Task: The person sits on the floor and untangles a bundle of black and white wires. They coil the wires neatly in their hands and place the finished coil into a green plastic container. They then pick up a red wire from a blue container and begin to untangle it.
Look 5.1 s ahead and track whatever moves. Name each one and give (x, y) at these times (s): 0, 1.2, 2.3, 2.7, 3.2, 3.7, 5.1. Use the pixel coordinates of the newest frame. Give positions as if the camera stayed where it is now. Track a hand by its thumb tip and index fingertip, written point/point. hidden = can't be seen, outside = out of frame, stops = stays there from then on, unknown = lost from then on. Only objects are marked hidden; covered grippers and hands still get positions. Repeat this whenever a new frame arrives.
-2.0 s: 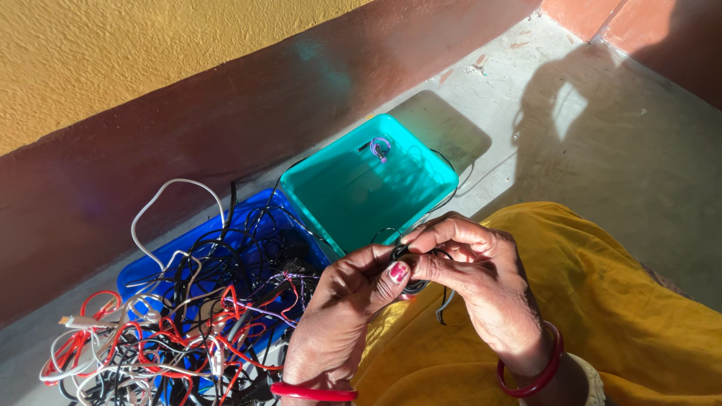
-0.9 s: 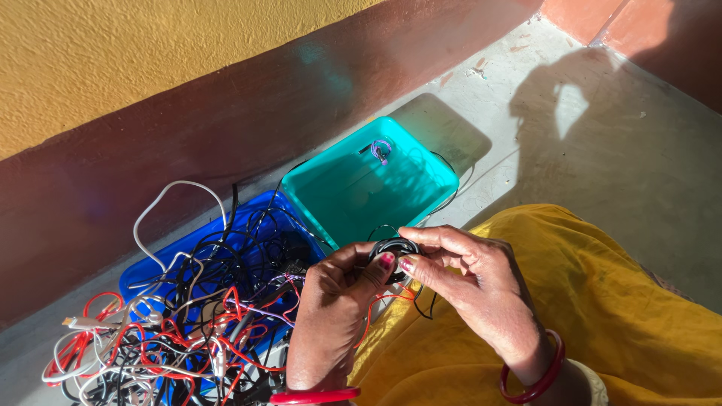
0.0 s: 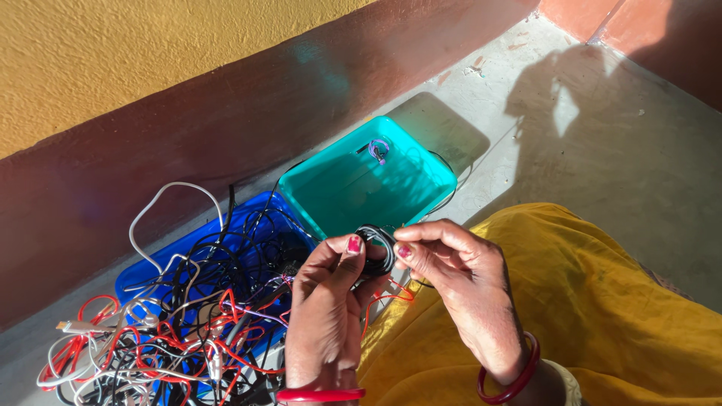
black cable with yellow plug: (373, 250) (396, 250) (402, 264) (404, 264) (404, 282) (412, 291) (392, 256)
left hand: (354, 245)/(362, 245) (364, 251)/(381, 227) (380, 249)/(391, 239) (382, 251)/(394, 238) (376, 251)/(403, 256) (394, 279)/(402, 284) (357, 249)/(377, 257)
right hand: (408, 251)/(403, 237) (421, 258)/(416, 234) (421, 258)/(411, 242) (423, 254)/(411, 234) (418, 279)/(403, 260) (418, 284)/(408, 271) (424, 240)/(407, 233)

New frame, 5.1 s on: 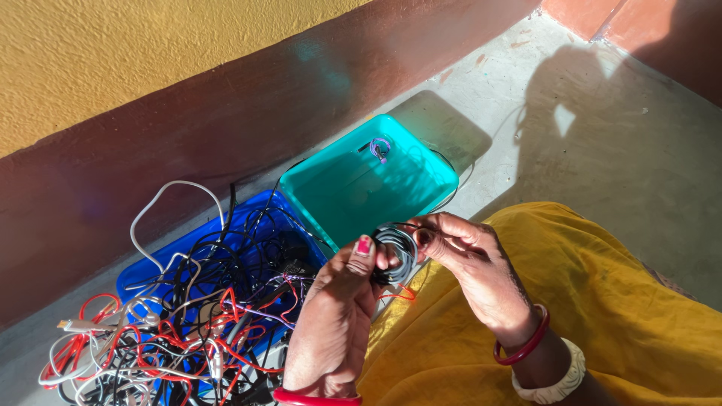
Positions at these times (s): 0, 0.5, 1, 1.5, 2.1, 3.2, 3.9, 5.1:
black cable with yellow plug: (394, 255) (328, 231) (311, 225) (363, 229) (517, 350) (489, 287) (469, 273) (444, 276)
left hand: (359, 247)/(379, 256) (296, 233)/(318, 240) (284, 229)/(306, 225) (336, 227)/(359, 232) (499, 315)/(524, 308) (463, 277)/(483, 272) (461, 280)/(460, 251) (442, 271)/(446, 255)
right hand: (426, 239)/(409, 232) (400, 261)/(399, 239) (408, 258)/(418, 229) (414, 359)/(390, 333) (544, 360)/(545, 339) (519, 286)/(484, 254) (479, 277)/(458, 246) (480, 285)/(464, 277)

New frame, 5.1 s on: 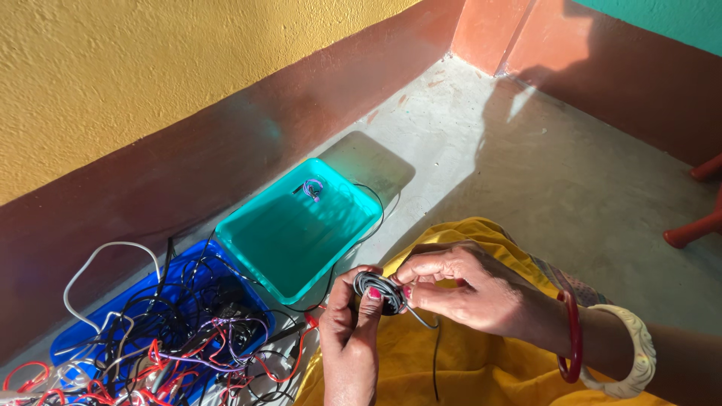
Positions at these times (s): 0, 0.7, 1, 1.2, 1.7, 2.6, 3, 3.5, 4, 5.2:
black cable with yellow plug: (379, 293) (399, 298) (397, 305) (403, 305) (395, 298) (396, 289) (398, 288) (390, 287) (388, 283) (361, 279)
left hand: (378, 289)/(380, 273) (398, 300)/(397, 291) (398, 303)/(404, 298) (402, 305)/(406, 299) (383, 299)/(395, 296) (401, 300)/(402, 292) (400, 300)/(386, 285) (385, 299)/(387, 291) (385, 290)/(370, 280) (355, 287)/(340, 266)
right hand: (408, 298)/(396, 291) (416, 308)/(409, 283) (412, 305)/(409, 278) (415, 301)/(421, 291) (415, 309)/(408, 297) (415, 295)/(415, 287) (418, 298)/(422, 294) (414, 311)/(412, 294) (412, 296)/(418, 287) (405, 303)/(401, 295)

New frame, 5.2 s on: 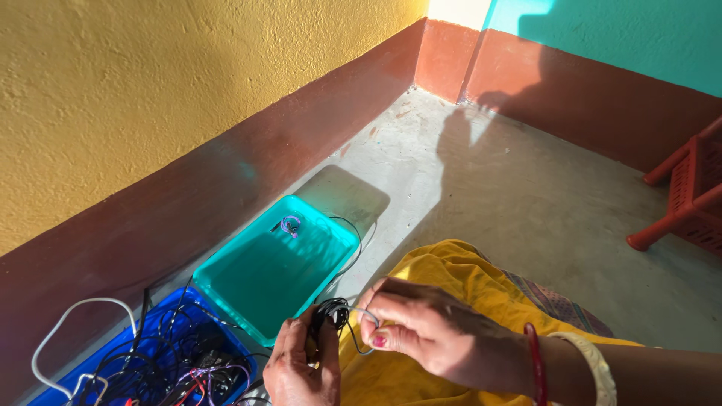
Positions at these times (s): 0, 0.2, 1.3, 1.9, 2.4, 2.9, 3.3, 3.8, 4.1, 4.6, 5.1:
black cable with yellow plug: (332, 316) (332, 341) (360, 351) (378, 349) (378, 346) (356, 341) (353, 333) (335, 341) (344, 342) (353, 332) (326, 326)
left hand: (329, 324)/(312, 304) (333, 337)/(325, 316) (362, 348)/(364, 334) (379, 355)/(375, 337) (379, 347)/(375, 312) (356, 337)/(346, 326) (352, 333)/(345, 323) (341, 343)/(333, 326) (350, 344)/(340, 332) (356, 348)/(320, 336) (328, 341)/(295, 318)
right hand: (372, 338)/(369, 330) (380, 317)/(376, 328) (379, 358)/(352, 322) (376, 325)/(371, 323) (384, 321)/(389, 324) (399, 342)/(390, 324) (377, 382)/(370, 349) outside/(354, 359) (358, 352)/(359, 323) (368, 333)/(356, 314) (352, 339)/(339, 321)

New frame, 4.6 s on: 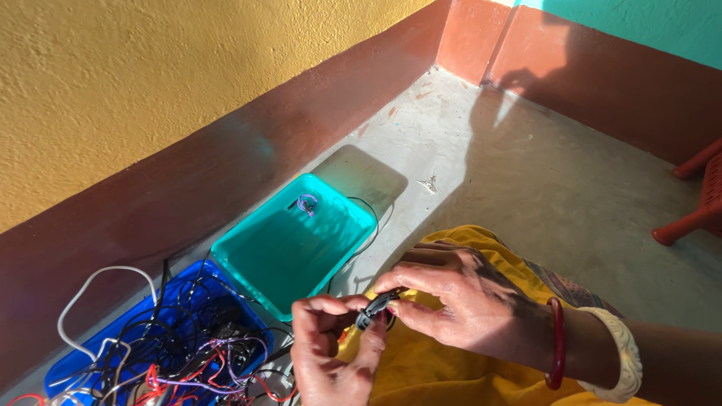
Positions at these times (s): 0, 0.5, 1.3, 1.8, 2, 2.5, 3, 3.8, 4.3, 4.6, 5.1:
black cable with yellow plug: (378, 309) (351, 301) (366, 289) (361, 287) (361, 283) (362, 285) (366, 287) (352, 298) (357, 311) (357, 309) (367, 301)
left hand: (378, 324)/(343, 311) (351, 316)/(319, 292) (360, 308)/(351, 297) (370, 296)/(371, 288) (366, 298)/(364, 287) (363, 298)/(374, 296) (370, 299)/(369, 303) (357, 304)/(342, 299) (358, 314)/(351, 302) (358, 311)/(362, 303) (368, 306)/(370, 295)
right hand: (395, 310)/(384, 290) (380, 315)/(367, 296) (380, 307)/(386, 295) (383, 284)/(384, 286) (382, 283)/(383, 285) (381, 303)/(381, 298) (387, 272)/(386, 289) (384, 297)/(383, 308) (401, 267)/(395, 242) (378, 323)/(361, 289) (400, 300)/(388, 281)

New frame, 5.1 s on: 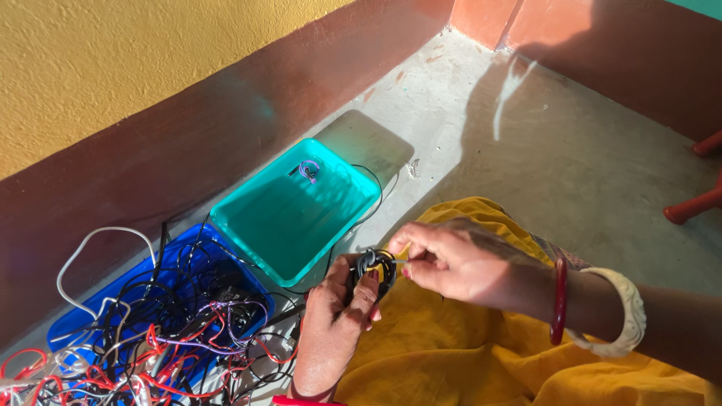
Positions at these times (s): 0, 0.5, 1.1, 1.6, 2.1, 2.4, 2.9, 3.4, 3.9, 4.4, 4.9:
black cable with yellow plug: (372, 272) (384, 289) (395, 294) (390, 296) (376, 290) (376, 283) (388, 285) (389, 288) (387, 282) (396, 275) (395, 273)
left hand: (374, 277)/(375, 266) (385, 292)/(379, 281) (393, 295)/(390, 271) (395, 288)/(376, 271) (379, 279)/(377, 266) (379, 279)/(378, 262) (393, 288)/(381, 279) (395, 292)/(388, 284) (382, 275)/(389, 269) (390, 275)/(398, 267) (402, 279)/(393, 271)
right hand: (405, 272)/(393, 253) (408, 282)/(405, 276) (408, 270)/(400, 266) (411, 270)/(397, 266) (402, 276)/(395, 268) (394, 295)/(392, 267) (408, 283)/(400, 259) (408, 278)/(396, 260) (406, 275)/(405, 267) (408, 274)/(412, 263) (416, 275)/(418, 264)

